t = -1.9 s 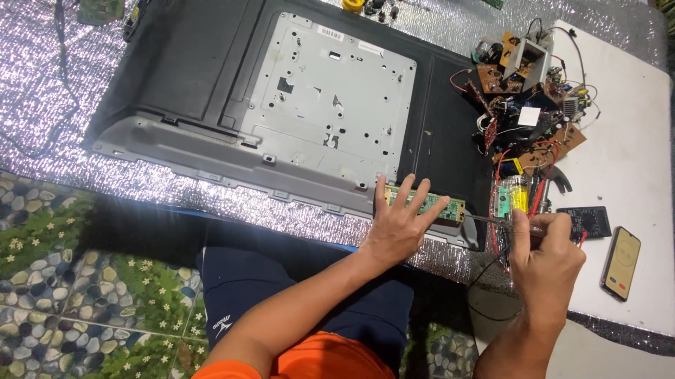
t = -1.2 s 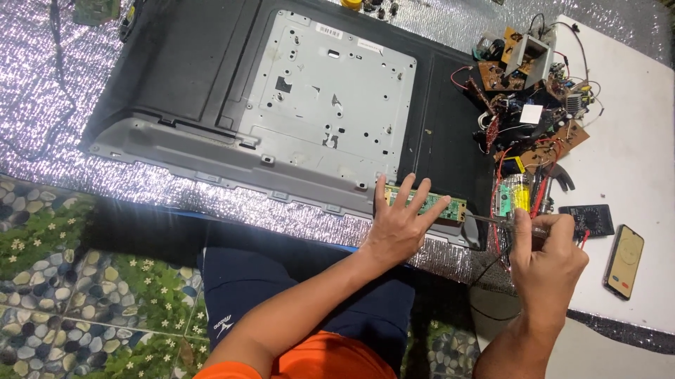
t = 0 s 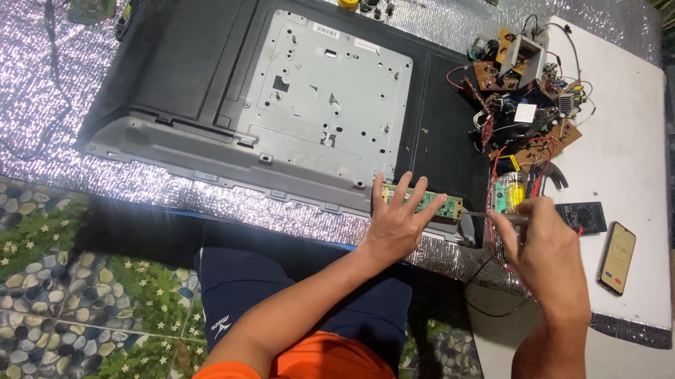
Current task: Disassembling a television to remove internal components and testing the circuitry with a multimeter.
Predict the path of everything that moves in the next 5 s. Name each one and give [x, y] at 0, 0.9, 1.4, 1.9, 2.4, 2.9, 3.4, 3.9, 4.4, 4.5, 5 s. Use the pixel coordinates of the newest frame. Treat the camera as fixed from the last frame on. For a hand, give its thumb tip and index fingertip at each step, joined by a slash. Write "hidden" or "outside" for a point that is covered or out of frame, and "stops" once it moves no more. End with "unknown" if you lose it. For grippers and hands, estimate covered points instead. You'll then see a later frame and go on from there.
screwdriver: [504, 218] [514, 228] [506, 228] [506, 227] [505, 221] [501, 222] [497, 218] stops
right hand: [498, 218]/[518, 218] [531, 225]/[535, 225] [517, 224]/[524, 224] [516, 220]/[522, 222] [497, 212]/[510, 222] [490, 220]/[503, 224] [543, 218]/[530, 238] [543, 207]/[522, 239] [546, 196]/[513, 226] [554, 206]/[516, 225] [552, 215]/[512, 227]

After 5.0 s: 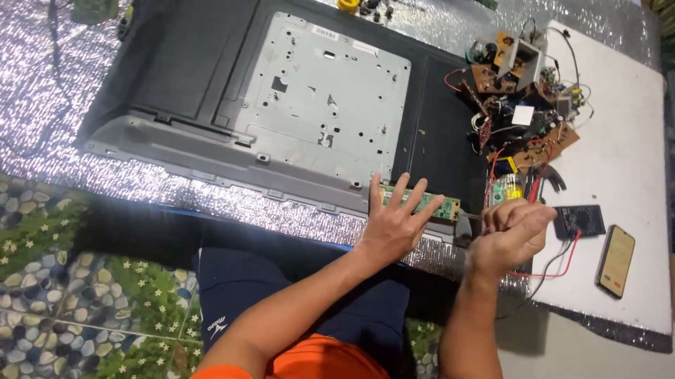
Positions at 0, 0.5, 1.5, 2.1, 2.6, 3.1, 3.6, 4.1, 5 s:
screwdriver: [494, 219] [495, 219] [492, 218] [489, 217] [483, 216] [477, 218] [483, 217] stops
left hand: [426, 214]/[441, 198] [425, 215]/[441, 198] [425, 212]/[440, 197] [424, 212]/[440, 196] [423, 212]/[440, 195] [423, 213]/[438, 195] [424, 214]/[441, 196] [425, 214]/[441, 195] [426, 213]/[437, 184]
right hand: [550, 216]/[510, 228] [554, 212]/[522, 233] [554, 218]/[520, 232] [553, 222]/[519, 226] [525, 218]/[512, 236] [522, 229]/[499, 245] [519, 214]/[512, 241] [512, 219]/[509, 244] [535, 220]/[515, 244]

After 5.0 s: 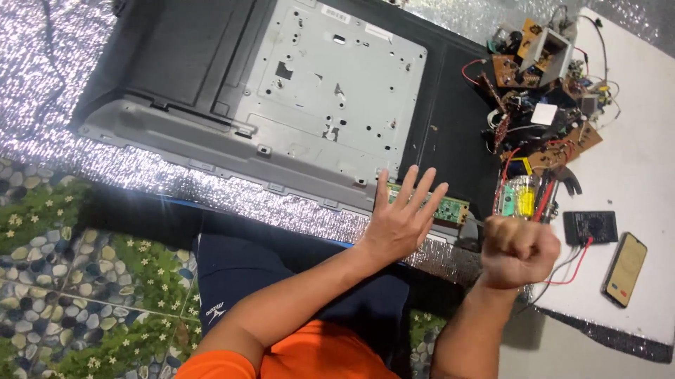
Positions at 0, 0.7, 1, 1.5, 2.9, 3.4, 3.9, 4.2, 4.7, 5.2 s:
narrow green circuit board with pale back: [428, 204] [428, 204] [428, 204] [428, 204] [428, 204] [428, 204] [440, 211] [498, 235] [557, 249] [552, 228]
screwdriver: [496, 226] [502, 227] [497, 227] [508, 228] [530, 259] [481, 240] [476, 268] [527, 301] [570, 307] [542, 273]
left hand: [433, 213]/[447, 185] [436, 215]/[446, 187] [437, 217]/[443, 186] [427, 216]/[446, 186] [432, 215]/[447, 187] [432, 207]/[444, 192] [439, 216]/[450, 204] [435, 252]/[446, 244] [347, 281]/[356, 280] [282, 270]/[282, 264]
right hand: [551, 232]/[526, 255] [569, 226]/[537, 242] [527, 232]/[528, 256] [525, 212]/[531, 229] [536, 234]/[538, 222] [461, 218]/[472, 214] [474, 222]/[480, 219] [544, 257]/[549, 256] [573, 277]/[578, 279] [525, 253]/[530, 249]

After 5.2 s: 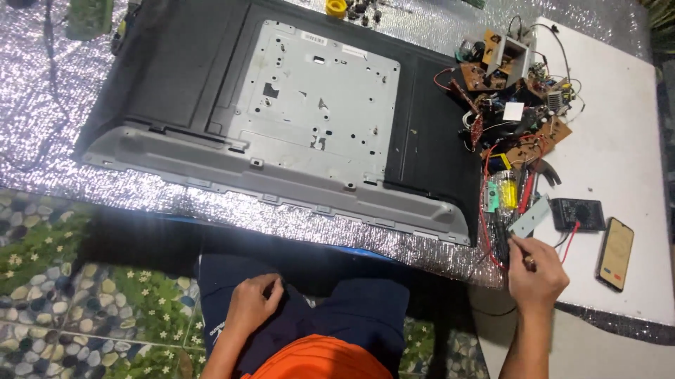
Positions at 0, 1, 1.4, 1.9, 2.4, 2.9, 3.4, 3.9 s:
narrow green circuit board with pale back: [530, 217] [534, 209] [570, 196] [509, 187] [619, 207] [598, 186] [580, 168] [578, 169]
screwdriver: [529, 261] [525, 244] [584, 255] [509, 238] [633, 265] [612, 204] [623, 180] [619, 194]
left hand: [280, 285]/[281, 280] [268, 282]/[270, 277] [268, 280]/[270, 276] [267, 281]/[270, 276] [267, 279]/[269, 274] stops
right hand: [511, 244]/[515, 239] [520, 227]/[520, 221] [586, 220]/[588, 215] [498, 220]/[501, 215] [639, 243]/[634, 236] [606, 195]/[604, 189] [601, 175]/[602, 172] [604, 192]/[600, 192]

